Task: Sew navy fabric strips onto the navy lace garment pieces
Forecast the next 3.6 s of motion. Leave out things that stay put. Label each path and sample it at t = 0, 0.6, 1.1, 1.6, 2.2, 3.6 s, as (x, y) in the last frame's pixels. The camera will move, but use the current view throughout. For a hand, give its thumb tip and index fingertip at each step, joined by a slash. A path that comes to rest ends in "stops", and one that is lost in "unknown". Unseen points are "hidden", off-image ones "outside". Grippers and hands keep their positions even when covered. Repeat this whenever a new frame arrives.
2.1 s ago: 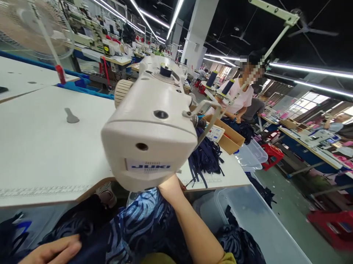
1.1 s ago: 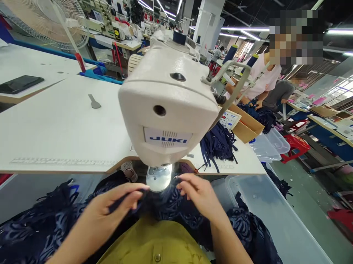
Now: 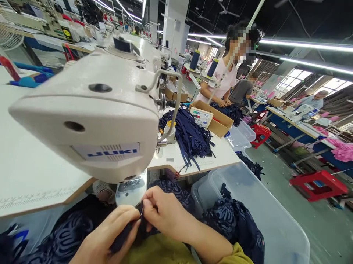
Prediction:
navy lace garment piece: (152, 209) (134, 227) (133, 228) (133, 234) (134, 234) (145, 212)
navy fabric strap: (141, 208) (138, 207) (155, 206) (154, 203) (155, 204) (139, 185)
left hand: (137, 228)/(140, 218) (129, 216)/(126, 219) (131, 223)/(129, 225) (131, 227)/(136, 220) (130, 232)/(138, 222) (133, 207)/(139, 191)
right hand: (144, 206)/(138, 206) (145, 203)/(143, 203) (136, 219)/(141, 218) (142, 215)/(142, 215) (146, 213)/(143, 213) (145, 171)/(140, 175)

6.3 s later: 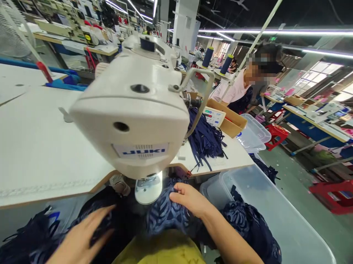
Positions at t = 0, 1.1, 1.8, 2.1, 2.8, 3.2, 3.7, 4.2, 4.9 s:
navy lace garment piece: (164, 211) (176, 203) (186, 191) (155, 212) (162, 210) (164, 209) (165, 207) (163, 209) (167, 207)
right hand: (169, 196)/(175, 199) (166, 185)/(169, 197) (153, 221)/(145, 217) (153, 185)/(154, 187) unknown

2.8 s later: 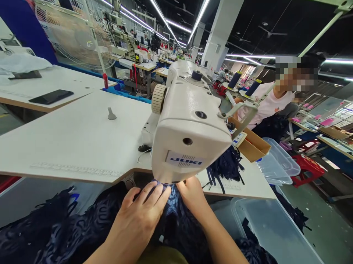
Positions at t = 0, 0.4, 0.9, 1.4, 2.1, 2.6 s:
left hand: (158, 202)/(170, 191) (156, 203)/(170, 190) (160, 203)/(170, 189) (153, 203)/(165, 188) (168, 207)/(170, 190) (163, 211)/(173, 196)

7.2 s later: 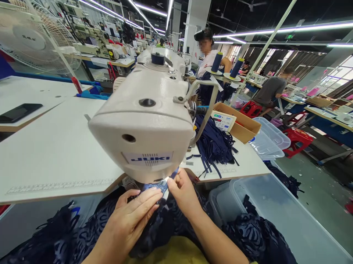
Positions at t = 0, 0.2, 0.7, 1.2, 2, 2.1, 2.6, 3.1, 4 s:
navy lace garment piece: (163, 214) (164, 214) (165, 213) (166, 215) (170, 216) (171, 215) stops

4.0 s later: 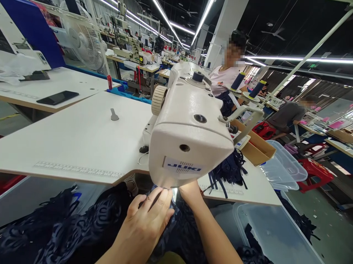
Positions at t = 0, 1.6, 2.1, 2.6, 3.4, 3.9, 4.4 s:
navy lace garment piece: (179, 227) (169, 200) (162, 222) (165, 222) (176, 225) (175, 225) (178, 212)
right hand: (175, 174)/(169, 166) (175, 205)/(171, 203) (171, 214)/(165, 218) (173, 199)/(173, 199) (180, 179)/(177, 183) (180, 180)/(176, 182) (187, 190)/(188, 192)

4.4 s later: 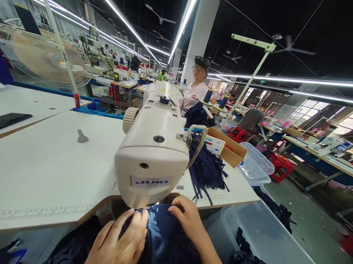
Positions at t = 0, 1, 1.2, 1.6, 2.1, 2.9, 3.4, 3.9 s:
navy lace garment piece: (160, 235) (152, 249) (152, 246) (152, 249) (153, 249) (155, 246) (153, 248) (153, 250)
left hand: (134, 241)/(149, 222) (123, 252)/(146, 225) (134, 249)/(153, 227) (132, 246)/(153, 224) (131, 245)/(148, 221) (133, 243)/(151, 218) (134, 244)/(151, 218) (129, 244)/(146, 217)
right hand: (169, 207)/(171, 208) (158, 213)/(162, 206) (160, 213)/(158, 204) (159, 208)/(155, 211) (158, 208)/(152, 213) (159, 205)/(157, 216) stops

